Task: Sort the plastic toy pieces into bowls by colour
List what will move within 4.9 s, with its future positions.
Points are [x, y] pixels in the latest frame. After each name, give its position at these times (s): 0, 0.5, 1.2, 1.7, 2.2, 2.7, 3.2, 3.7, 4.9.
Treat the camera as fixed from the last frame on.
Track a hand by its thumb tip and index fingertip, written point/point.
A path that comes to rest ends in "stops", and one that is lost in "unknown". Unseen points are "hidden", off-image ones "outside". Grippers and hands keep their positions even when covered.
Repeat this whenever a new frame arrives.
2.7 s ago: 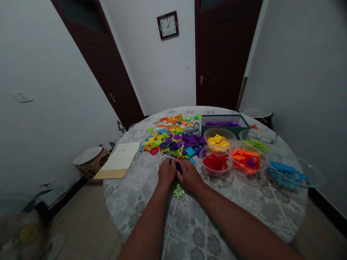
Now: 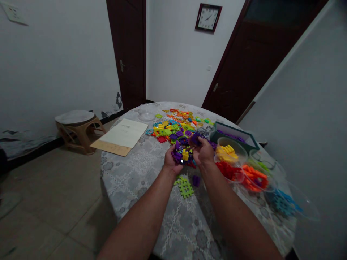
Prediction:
purple ridged piece: hidden [182, 144] [185, 146] [189, 147] [234, 124] hidden hidden hidden hidden
yellow ridged piece: [185, 155] [185, 154] [187, 157] [188, 158] [186, 156] [186, 155] [187, 156] [189, 157] [227, 139]
left hand: [177, 144]/[181, 143] [179, 144]/[183, 146] [184, 146]/[189, 147] [187, 147]/[191, 147] [182, 146]/[186, 145] [183, 148]/[188, 143] [182, 148]/[186, 146] stops
right hand: [198, 138]/[199, 137] [201, 160]/[198, 152] [214, 137]/[210, 131] [195, 148]/[188, 146] [236, 132]/[230, 127] [203, 155]/[200, 150] [209, 150]/[207, 152] [237, 132]/[235, 129] [229, 140]/[229, 135]

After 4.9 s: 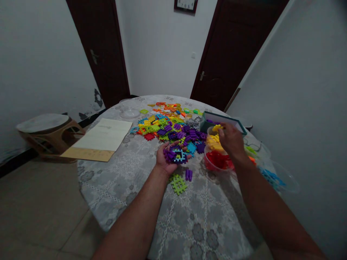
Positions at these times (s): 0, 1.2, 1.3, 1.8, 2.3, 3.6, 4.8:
light blue window tile: [181, 156] [189, 148] [196, 150] [280, 166] hidden hidden hidden
purple window tile: hidden hidden hidden [180, 151] hidden [181, 153] [222, 113]
left hand: [171, 143]/[178, 142] [172, 143]/[180, 141] [173, 143]/[180, 141] [174, 144]/[180, 140] [174, 144]/[181, 141] [174, 143]/[184, 142] [175, 143]/[185, 143]
right hand: [218, 130]/[218, 125] [191, 156]/[190, 154] [197, 158]/[198, 156] [278, 170]/[277, 168] [211, 170]/[205, 162] [193, 152]/[187, 147] [224, 119]/[222, 115]

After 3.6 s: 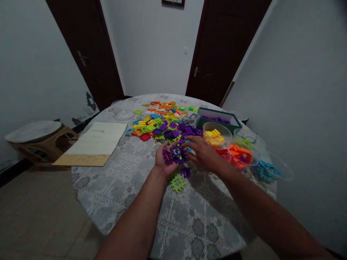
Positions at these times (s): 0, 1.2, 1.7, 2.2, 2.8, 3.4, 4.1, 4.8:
purple window tile: [177, 152] [216, 108] hidden hidden hidden hidden hidden hidden
lime green toothed piece: hidden [176, 151] [176, 148] [203, 138] [238, 129] hidden hidden hidden
solid purple square tile: hidden [181, 159] [181, 158] [181, 158] [180, 157] [181, 156] [219, 152] hidden
purple toothed ring: hidden [168, 157] [167, 156] [168, 157] [168, 156] [168, 156] [175, 153] [175, 150]
left hand: [169, 142]/[179, 141] [171, 142]/[181, 141] [172, 142]/[181, 140] [172, 142]/[182, 141] [171, 142]/[181, 141] [173, 141]/[184, 141] [174, 146]/[177, 144] [177, 149]/[176, 142]
right hand: [189, 150]/[183, 145] [218, 114]/[216, 110] [177, 155]/[176, 150] [210, 140]/[208, 141] [236, 135]/[233, 132] [185, 163]/[180, 159] [226, 151]/[222, 148] [243, 141]/[241, 141]

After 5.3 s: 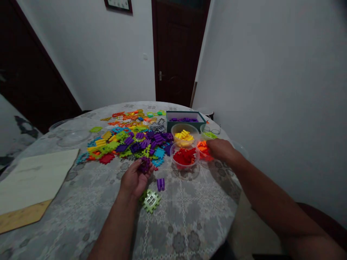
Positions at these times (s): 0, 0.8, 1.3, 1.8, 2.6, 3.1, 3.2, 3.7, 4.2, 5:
lime green window tile: [151, 201] [151, 201] [151, 201] [151, 201] [134, 183] hidden hidden hidden hidden hidden
purple toothed ring: [144, 165] [152, 163] [158, 164] [185, 114] hidden hidden hidden hidden hidden hidden
handful of purple and green toy pieces: hidden hidden hidden hidden hidden [151, 166] [151, 166] [139, 164] [142, 163] [145, 166]
left hand: [142, 161]/[143, 160] [151, 161]/[151, 156] [157, 163]/[155, 161] [134, 160]/[135, 160] [114, 165]/[115, 165] [156, 177]/[141, 157] [160, 183]/[143, 159] [145, 178]/[135, 159] [145, 174]/[133, 153] [142, 162]/[126, 152]
right hand: [211, 150]/[210, 150] [178, 145]/[174, 146] [163, 166]/[160, 167] [190, 113]/[191, 105] [138, 182]/[136, 165] [149, 139]/[157, 131] [148, 139]/[156, 133] [139, 156]/[143, 154] [145, 157]/[145, 156] [150, 153]/[146, 157]

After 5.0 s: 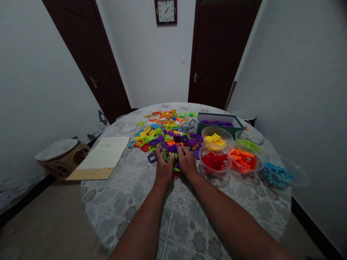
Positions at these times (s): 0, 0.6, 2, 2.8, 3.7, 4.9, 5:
handful of purple and green toy pieces: [175, 160] [173, 157] [171, 161] [174, 166] [173, 162] [174, 166] [174, 167]
left hand: [173, 155]/[161, 144] [173, 154]/[165, 145] [171, 154]/[168, 147] [171, 156]/[166, 148] [167, 153]/[164, 148] unknown
right hand: [180, 148]/[176, 152] [180, 149]/[177, 151] [177, 153]/[174, 147] [186, 144]/[182, 143] [183, 152]/[178, 144] [186, 156]/[183, 154] [189, 158]/[186, 157]

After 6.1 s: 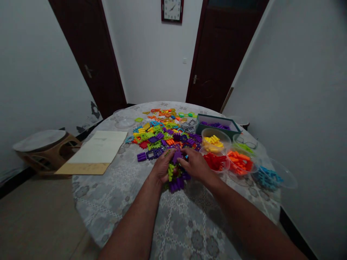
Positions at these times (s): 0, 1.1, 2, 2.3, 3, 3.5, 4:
handful of purple and green toy pieces: [175, 168] [174, 165] [177, 166] [178, 166] [176, 169] [174, 176] [172, 170]
lime green openwork piece: hidden [176, 159] [243, 138] [249, 138] hidden hidden hidden
lime green openwork piece: hidden hidden [179, 162] [180, 161] [179, 161] [188, 156] [247, 138]
left hand: [175, 149]/[177, 151] [175, 153]/[178, 153] [181, 163]/[180, 153] [182, 161]/[180, 152] [179, 155]/[181, 155] [177, 151]/[184, 155] [168, 147]/[178, 151]
right hand: [179, 159]/[179, 154] [195, 148]/[191, 144] [247, 138]/[247, 134] [257, 139]/[254, 135] [193, 166]/[184, 160] [195, 154]/[192, 152] [255, 135]/[252, 133]

